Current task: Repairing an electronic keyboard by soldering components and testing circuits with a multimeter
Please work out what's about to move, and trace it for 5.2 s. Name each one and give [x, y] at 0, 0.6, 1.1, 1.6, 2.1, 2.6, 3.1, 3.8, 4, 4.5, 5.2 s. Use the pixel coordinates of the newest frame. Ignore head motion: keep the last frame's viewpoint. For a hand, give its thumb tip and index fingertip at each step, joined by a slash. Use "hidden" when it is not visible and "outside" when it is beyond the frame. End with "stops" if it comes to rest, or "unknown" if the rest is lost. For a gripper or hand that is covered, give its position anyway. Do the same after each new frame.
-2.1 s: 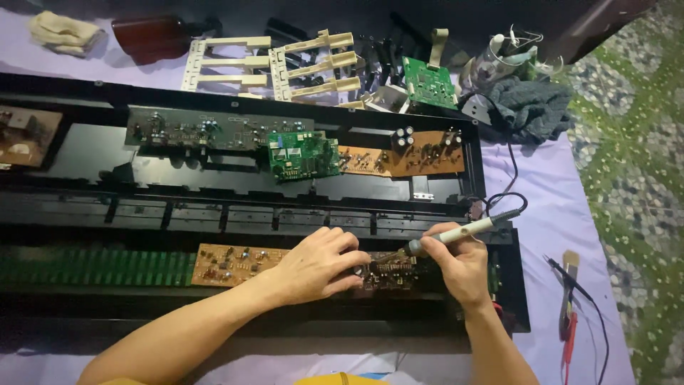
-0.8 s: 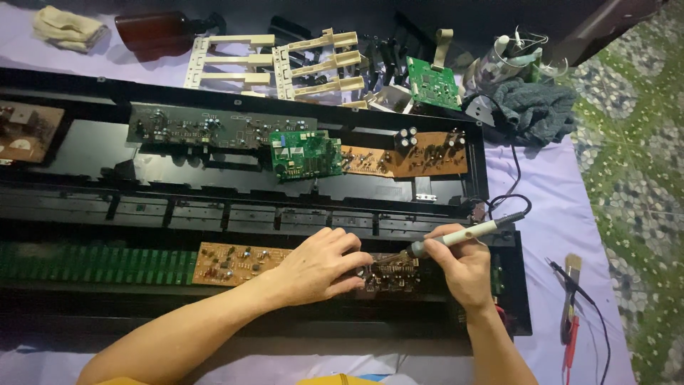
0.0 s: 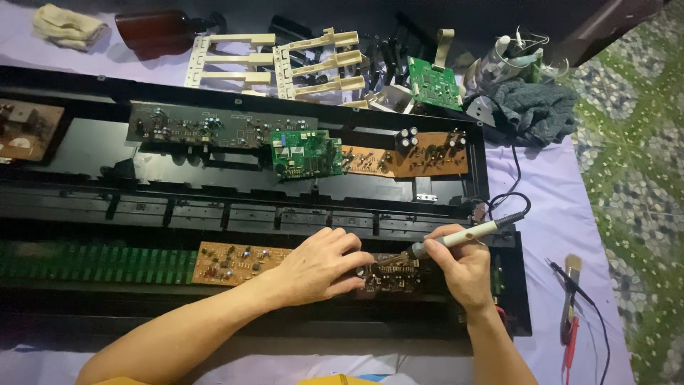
right hand: [422, 243]/[422, 241] [443, 235]/[444, 240] [434, 242]/[435, 240] [434, 243]/[435, 244] [434, 244]/[434, 245] [439, 240]/[440, 242] [439, 240]/[439, 242] [430, 247]/[432, 245] [436, 241]/[436, 243] [440, 236]/[440, 242] [440, 238]/[441, 240]

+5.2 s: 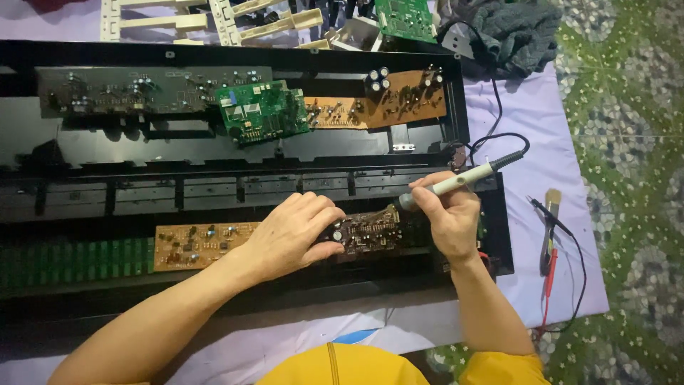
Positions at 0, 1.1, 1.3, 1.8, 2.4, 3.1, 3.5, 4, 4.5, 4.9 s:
white and grey soldering iron: [449, 184] [446, 182] [449, 184] [536, 179] [526, 163] [532, 178] stops
red multimeter probe: [550, 272] [550, 272] [550, 272] [550, 272] [550, 272] [550, 272] [550, 272] [594, 246] [583, 220] [681, 268]
black multimeter probe: [545, 212] [545, 212] [545, 212] [545, 212] [545, 212] [545, 212] [545, 212] [545, 212] [563, 196] [622, 220]
left hand: [344, 248]/[340, 217] [345, 248]/[339, 220] [347, 249]/[339, 219] [348, 245]/[347, 215] [357, 234]/[365, 200] [397, 314]/[406, 289] [383, 315]/[392, 296] [380, 319]/[386, 306] [388, 320]/[396, 308] [425, 305]/[433, 282]
right hand: [417, 189]/[418, 191] [413, 189]/[414, 189] [416, 187]/[418, 192] [499, 164]/[489, 176] [516, 163]/[524, 151] [553, 276]/[549, 276] [568, 264]/[572, 266] [561, 247]/[564, 252] [548, 218]/[557, 221] [571, 230]/[583, 228]

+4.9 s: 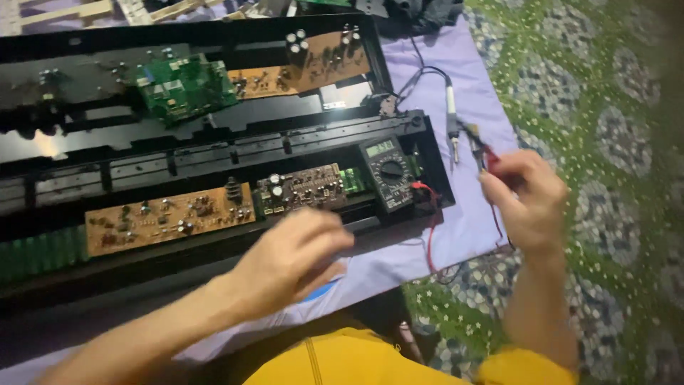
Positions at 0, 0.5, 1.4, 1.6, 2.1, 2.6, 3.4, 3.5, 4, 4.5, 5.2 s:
red multimeter probe: [493, 159] [414, 171] [314, 187] [321, 194] [324, 111] [234, 173] [213, 198] [208, 199] [189, 195] [194, 199] [237, 170]
black multimeter probe: [478, 142] [414, 155] [313, 176] [299, 184] [218, 256] [198, 254] [168, 250] [166, 252] [154, 247] [144, 240] [202, 183]
left hand: [343, 265]/[346, 240] [329, 159]/[337, 152] [303, 173]/[314, 165] [298, 183]/[308, 174] [222, 226]/[234, 221] [195, 247]/[211, 235] [237, 240]/[238, 233] [239, 243]/[240, 235] [229, 244]/[233, 242] [212, 236]/[220, 234] [224, 177]/[225, 184]
right hand: [485, 180]/[493, 175] [335, 169]/[337, 156] [361, 162]/[350, 159] [354, 168]/[334, 169] [420, 157]/[408, 115] [389, 158]/[355, 161] [297, 202]/[288, 200] [292, 208]/[282, 204] [305, 214]/[297, 214] [301, 219]/[296, 213] [324, 156]/[322, 171]

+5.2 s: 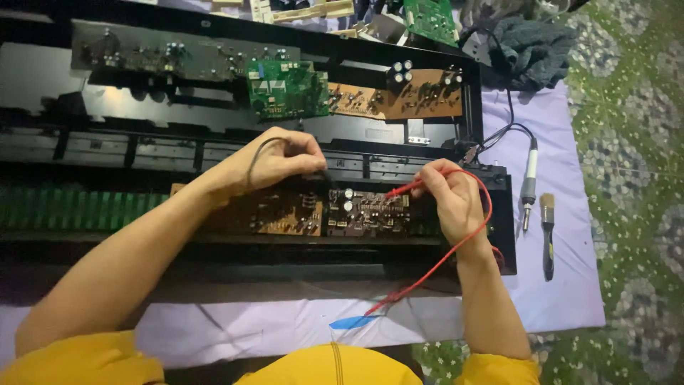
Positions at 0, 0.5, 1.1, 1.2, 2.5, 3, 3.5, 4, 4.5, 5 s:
red multimeter probe: [406, 188] [403, 187] [397, 191] [399, 189] [387, 191] [404, 191] [402, 194] [401, 193] [410, 193] [391, 191]
right hand: [421, 169]/[411, 182] [427, 185]/[420, 180] [415, 187]/[403, 185] [424, 183]/[410, 183] [411, 195]/[399, 192] [427, 184]/[414, 187] [425, 185]/[412, 189] [422, 186]/[409, 191] [433, 182]/[419, 191] [417, 191]/[404, 191]

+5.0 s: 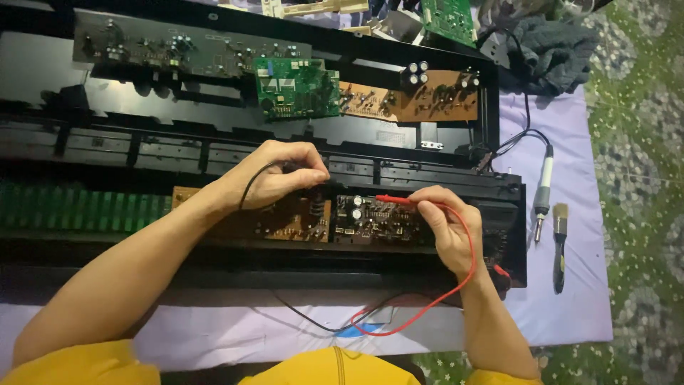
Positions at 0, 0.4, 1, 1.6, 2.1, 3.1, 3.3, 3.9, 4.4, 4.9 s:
red multimeter probe: [398, 200] [389, 203] [394, 205] [386, 209] [382, 212] [401, 206] stops
black multimeter probe: [329, 184] [330, 191] [328, 189] [324, 190] [321, 196] [314, 186] [317, 193] [315, 196] stops
left hand: [324, 177]/[322, 181] [325, 189]/[321, 190] [324, 185]/[317, 186] [321, 186]/[313, 192] [318, 187]/[308, 192] [312, 178]/[303, 180] [316, 183]/[306, 186] [312, 187]/[301, 191] [313, 188]/[298, 191] [311, 182]/[298, 189]
right hand: [424, 201]/[411, 201] [417, 206]/[403, 205] [424, 203]/[409, 203] [412, 212]/[398, 210] [408, 215]/[391, 211] [425, 206]/[413, 206] stops

